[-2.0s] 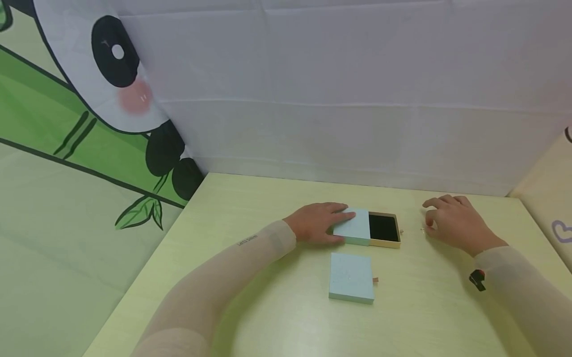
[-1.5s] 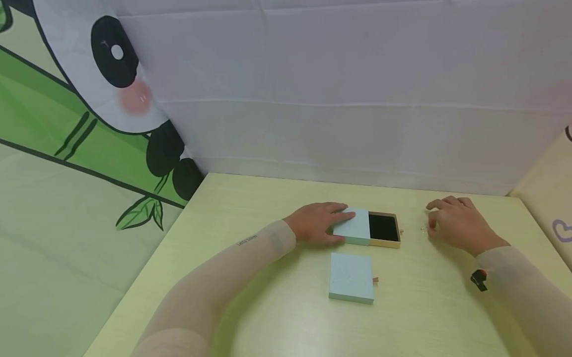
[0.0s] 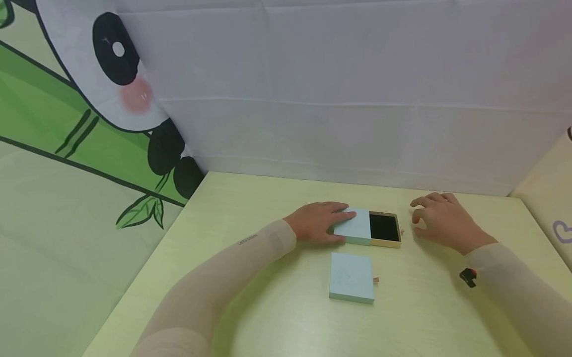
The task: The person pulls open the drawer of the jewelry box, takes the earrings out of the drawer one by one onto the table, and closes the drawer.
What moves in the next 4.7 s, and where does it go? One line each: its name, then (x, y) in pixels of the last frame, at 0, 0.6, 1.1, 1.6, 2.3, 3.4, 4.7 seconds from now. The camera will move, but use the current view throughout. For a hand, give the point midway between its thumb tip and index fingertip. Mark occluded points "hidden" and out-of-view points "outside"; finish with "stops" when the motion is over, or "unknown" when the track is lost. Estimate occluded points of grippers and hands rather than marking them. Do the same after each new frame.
tan jewelry box drawer with black lining: (384, 229) (384, 229) (385, 228) (384, 227) (381, 227) (378, 221) (370, 227)
right hand: (406, 228) (394, 232) (394, 234) (392, 232) (387, 231) (379, 223) (365, 230)

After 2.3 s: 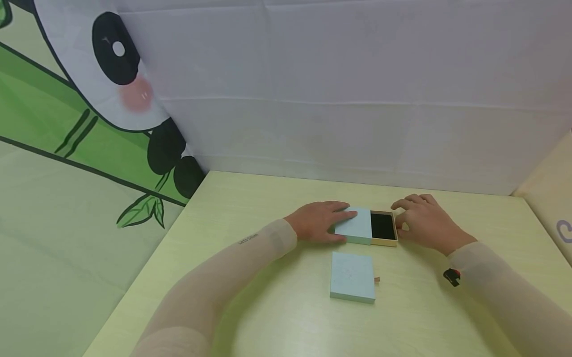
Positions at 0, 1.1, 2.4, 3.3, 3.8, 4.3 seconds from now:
right hand: (388, 232) (381, 224) (366, 231) (363, 229) (364, 227) (367, 226)

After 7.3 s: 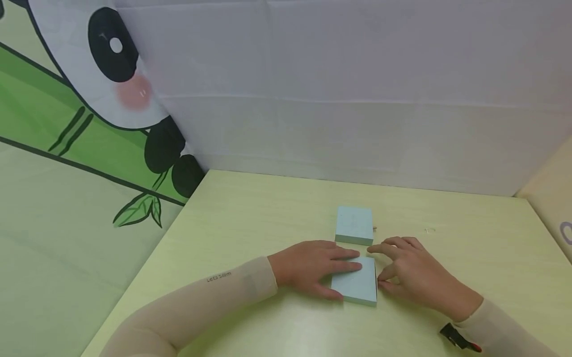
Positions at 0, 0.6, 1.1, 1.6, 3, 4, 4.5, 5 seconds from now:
tan jewelry box drawer with black lining: (376, 282) (378, 282) (379, 284) (381, 287) (387, 291) (393, 292) stops
right hand: (371, 283) (374, 283) (377, 284) (382, 288) (397, 293) (408, 295) stops

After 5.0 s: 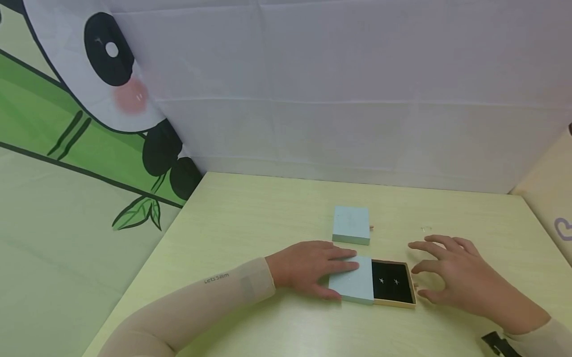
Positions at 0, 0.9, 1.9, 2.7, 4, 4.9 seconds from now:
right hand: (406, 287) (391, 283) (384, 285) (386, 284) (390, 278) (390, 276)

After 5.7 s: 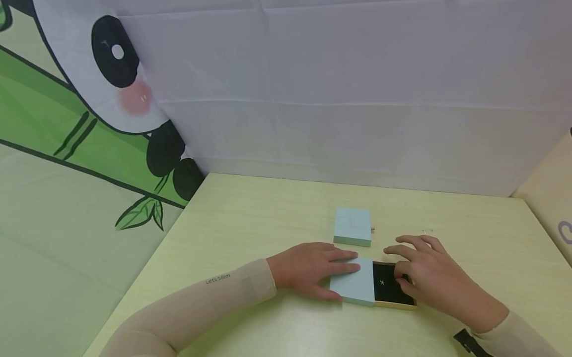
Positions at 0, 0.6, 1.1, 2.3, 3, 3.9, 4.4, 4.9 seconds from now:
small shiny silver stud earring: (397, 279) (399, 276) (402, 271) (407, 273) (410, 273) (416, 275) (423, 275) (427, 277)
right hand: (391, 281) (394, 279) (397, 275) (402, 276) (405, 277) (410, 278) (416, 279) (420, 280)

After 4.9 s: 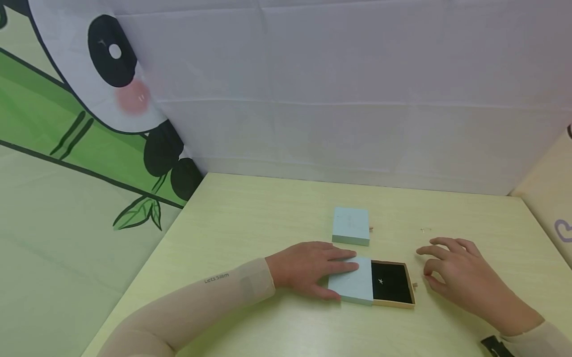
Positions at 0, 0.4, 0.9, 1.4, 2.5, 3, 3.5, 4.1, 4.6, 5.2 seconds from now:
small shiny silver stud earring: (425, 276) (428, 277) (431, 278) (434, 278) (433, 267) hidden hidden hidden hidden hidden
right hand: (418, 279) (422, 281) (426, 281) (429, 280) (428, 268) (421, 264) (410, 271) (395, 275) (387, 272) (384, 262)

